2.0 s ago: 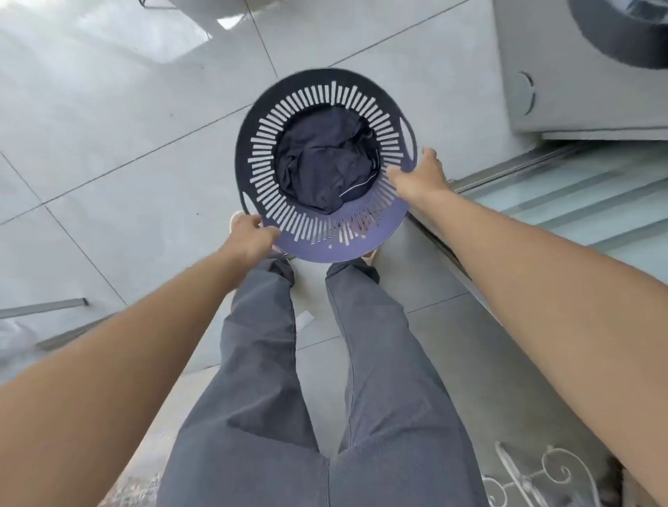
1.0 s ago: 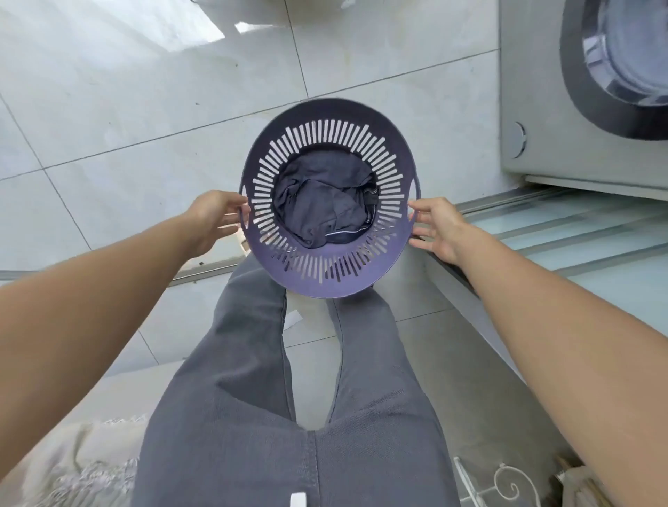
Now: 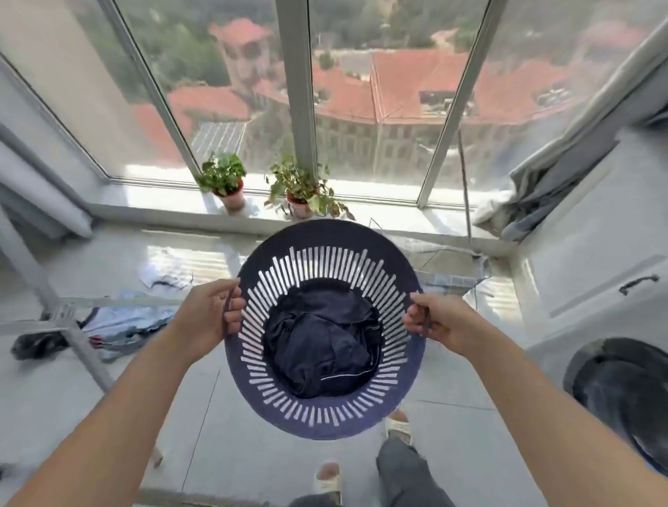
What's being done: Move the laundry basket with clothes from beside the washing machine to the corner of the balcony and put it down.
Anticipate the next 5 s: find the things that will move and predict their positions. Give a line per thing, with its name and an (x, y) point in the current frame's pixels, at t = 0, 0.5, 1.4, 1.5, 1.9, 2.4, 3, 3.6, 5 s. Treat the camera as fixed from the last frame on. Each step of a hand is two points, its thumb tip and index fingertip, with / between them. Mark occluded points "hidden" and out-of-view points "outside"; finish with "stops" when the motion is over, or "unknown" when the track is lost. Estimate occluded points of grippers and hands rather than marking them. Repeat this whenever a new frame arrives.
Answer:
purple laundry basket with dark clothes: (325, 329) (319, 194) (183, 102) (174, 97) (144, 69) (143, 77) (68, 63) (31, 64) outside
left hand: (244, 285)/(236, 296) (217, 167)/(215, 178) (85, 94)/(86, 98) (81, 90)/(82, 94) (38, 78)/(44, 76) (40, 75)/(42, 74) outside outside outside
right hand: (408, 298)/(411, 309) (373, 125)/(394, 129) (218, 41)/(229, 43) (206, 36)/(217, 38) (162, 1)/(173, 4) (163, 18)/(174, 16) (86, 13)/(92, 8) (14, 8)/(20, 2) outside

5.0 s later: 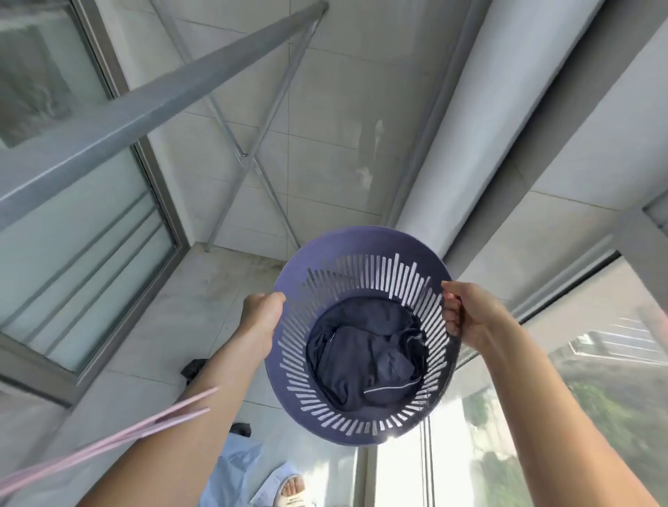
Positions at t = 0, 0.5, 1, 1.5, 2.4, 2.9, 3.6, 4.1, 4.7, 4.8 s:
purple laundry basket with dark clothes: (363, 338) (319, 305) (320, 245) (324, 228) (311, 195) (336, 214) (343, 245) (334, 259) (326, 247) (324, 244)
grey curtain: (485, 125) (485, 125) (485, 125) (485, 125) (485, 125) (485, 125) (485, 125) (485, 125) (485, 125) (399, 241)
left hand: (280, 306)/(270, 305) (242, 291)/(235, 296) (249, 266)/(254, 264) (258, 240)/(261, 237) (264, 203)/(262, 206) (287, 228)/(289, 229) (302, 251)/(300, 257) (301, 266)/(298, 270) (288, 277)/(295, 278) (288, 276)/(294, 277)
right hand: (440, 290)/(450, 296) (362, 240)/(369, 241) (341, 189)/(348, 190) (349, 190)/(353, 189) (340, 170)/(345, 177) (364, 201)/(366, 203) (383, 259)/(379, 259) (368, 269)/(377, 265) (361, 252)/(362, 248) (362, 251)/(364, 245)

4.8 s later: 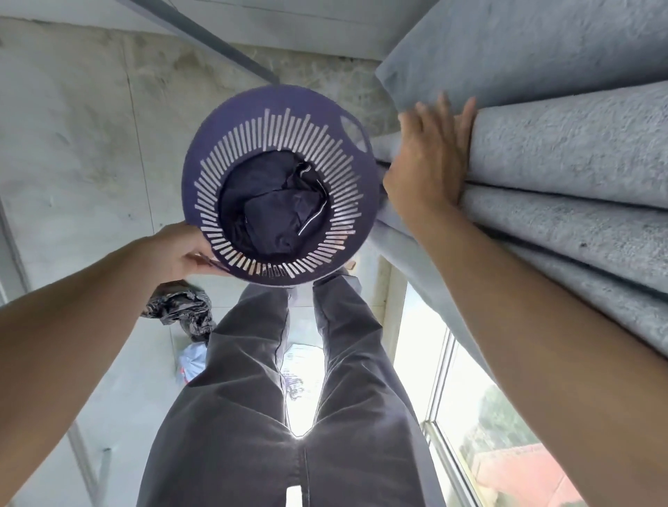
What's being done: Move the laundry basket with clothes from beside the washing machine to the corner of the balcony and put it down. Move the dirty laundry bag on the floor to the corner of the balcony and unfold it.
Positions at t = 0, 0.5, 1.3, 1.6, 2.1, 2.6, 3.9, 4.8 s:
purple laundry basket with dark clothes: (280, 189) (276, 165) (337, 134) (356, 123) (378, 125) (379, 126) (370, 137) (370, 137)
grey curtain: (548, 157) (531, 196) (555, 217) (550, 209) (560, 221) (554, 210) outside outside
left hand: (213, 267)/(229, 245) (242, 264)/(251, 239) (312, 223)/(321, 203) (336, 211)/(342, 192) (371, 201)/(373, 205) (330, 176)/(332, 158) (209, 412)/(226, 394) outside
right hand: (403, 158)/(409, 120) (419, 263)/(423, 250) (427, 270)/(416, 272) (427, 271)/(415, 270) (430, 263)/(411, 258) (427, 261)/(410, 258) (360, 321)/(353, 293) outside

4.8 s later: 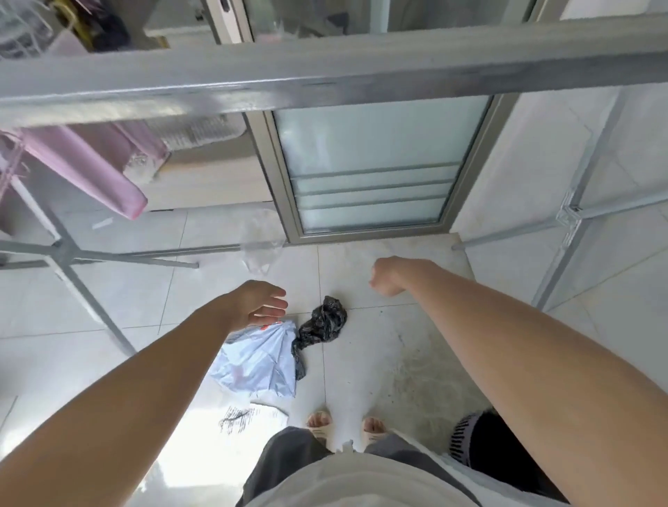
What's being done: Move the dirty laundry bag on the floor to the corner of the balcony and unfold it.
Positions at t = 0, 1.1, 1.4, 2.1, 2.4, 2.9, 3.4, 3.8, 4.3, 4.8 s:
left hand: (274, 292)/(285, 297) outside outside outside outside outside outside outside outside outside
right hand: (378, 283)/(382, 283) (101, 368)/(111, 372) outside/(16, 431) outside outside outside outside outside outside outside

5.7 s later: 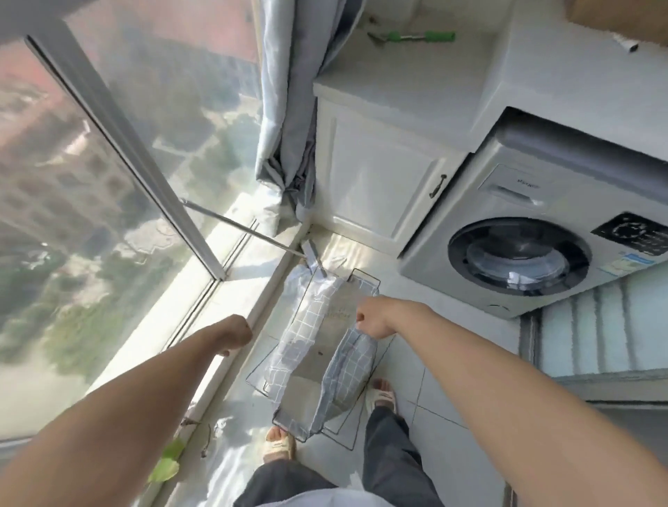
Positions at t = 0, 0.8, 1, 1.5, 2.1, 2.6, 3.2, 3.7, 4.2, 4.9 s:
grey checked laundry bag on wire frame: (322, 361) (322, 361) (322, 361) (322, 361) (322, 361) (324, 355) (332, 370) (282, 388) (233, 455) outside
left hand: (241, 335)/(241, 342) (317, 413)/(309, 412) (314, 409)/(302, 407) (305, 420)/(292, 423) (303, 415)/(307, 417) (298, 414)/(292, 419) (269, 397)/(284, 409) (168, 472)/(189, 486) outside outside
right hand: (361, 320)/(365, 328) (381, 368)/(374, 352) (383, 357)/(376, 341) (378, 310)/(377, 287) (366, 296)/(363, 283) (370, 294)/(366, 288) (382, 307)/(387, 302) (338, 307)/(339, 299) (267, 312)/(267, 307) (226, 408)/(222, 416)

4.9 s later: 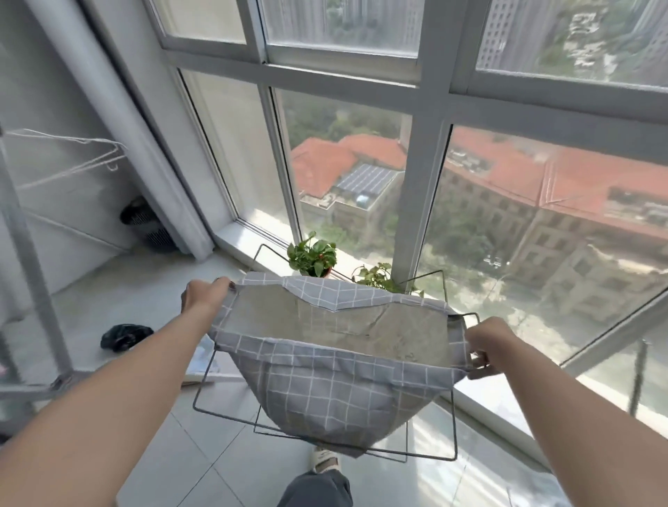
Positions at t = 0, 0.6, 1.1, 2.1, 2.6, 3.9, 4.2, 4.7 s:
grey checked laundry bag on wire frame: (336, 355) (269, 290) (214, 265) (220, 217) (195, 205) (126, 168) (114, 170) (96, 179)
left hand: (227, 282)/(221, 297) (161, 249)/(159, 262) (95, 252)/(97, 267) (98, 247)/(87, 277) (94, 229)/(94, 253) (58, 208)/(65, 227) (43, 206)/(50, 225) (31, 216)/(43, 234)
right hand: (477, 353)/(470, 350) (374, 263)/(371, 266) (306, 209)/(300, 214) (269, 156)/(269, 160) (232, 149)/(235, 151) (140, 128)/(148, 135) (130, 131)/(135, 135) (103, 143)/(111, 149)

